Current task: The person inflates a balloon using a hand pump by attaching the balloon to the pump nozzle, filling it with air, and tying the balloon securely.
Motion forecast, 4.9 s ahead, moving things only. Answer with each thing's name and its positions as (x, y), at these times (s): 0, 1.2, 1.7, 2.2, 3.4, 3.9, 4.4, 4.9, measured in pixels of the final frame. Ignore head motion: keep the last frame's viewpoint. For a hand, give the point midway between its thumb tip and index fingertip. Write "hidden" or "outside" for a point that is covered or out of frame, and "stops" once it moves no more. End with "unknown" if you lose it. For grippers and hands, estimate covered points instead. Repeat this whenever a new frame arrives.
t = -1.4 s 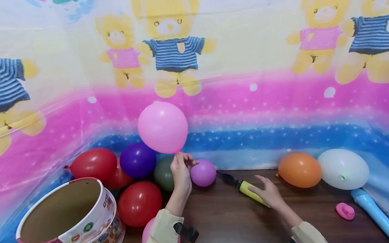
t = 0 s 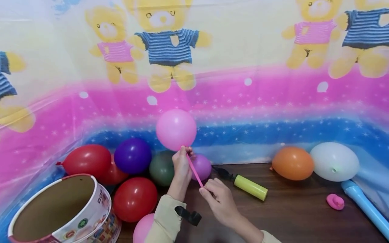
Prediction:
pink balloon: (176, 130) (239, 164) (230, 171) (233, 183) (240, 201) (237, 189) (236, 186) (233, 186)
left hand: (183, 145) (214, 166) (200, 164) (207, 168) (209, 173) (212, 170) (207, 171) (210, 169)
right hand: (199, 188) (209, 152) (201, 158) (208, 165) (212, 180) (213, 174) (213, 179) (212, 171)

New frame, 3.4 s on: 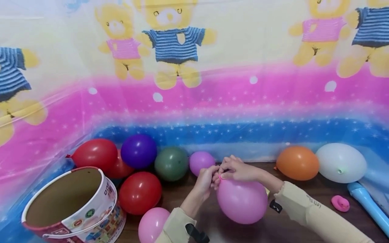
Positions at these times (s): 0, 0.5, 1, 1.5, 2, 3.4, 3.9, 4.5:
pink balloon: (243, 198) (239, 186) (238, 183) (236, 183) (220, 139) (232, 177) (227, 197) (237, 185)
left hand: (213, 170) (216, 167) (210, 168) (214, 166) (231, 159) (231, 152) (226, 166) (230, 160)
right hand: (216, 177) (216, 171) (216, 176) (216, 168) unknown

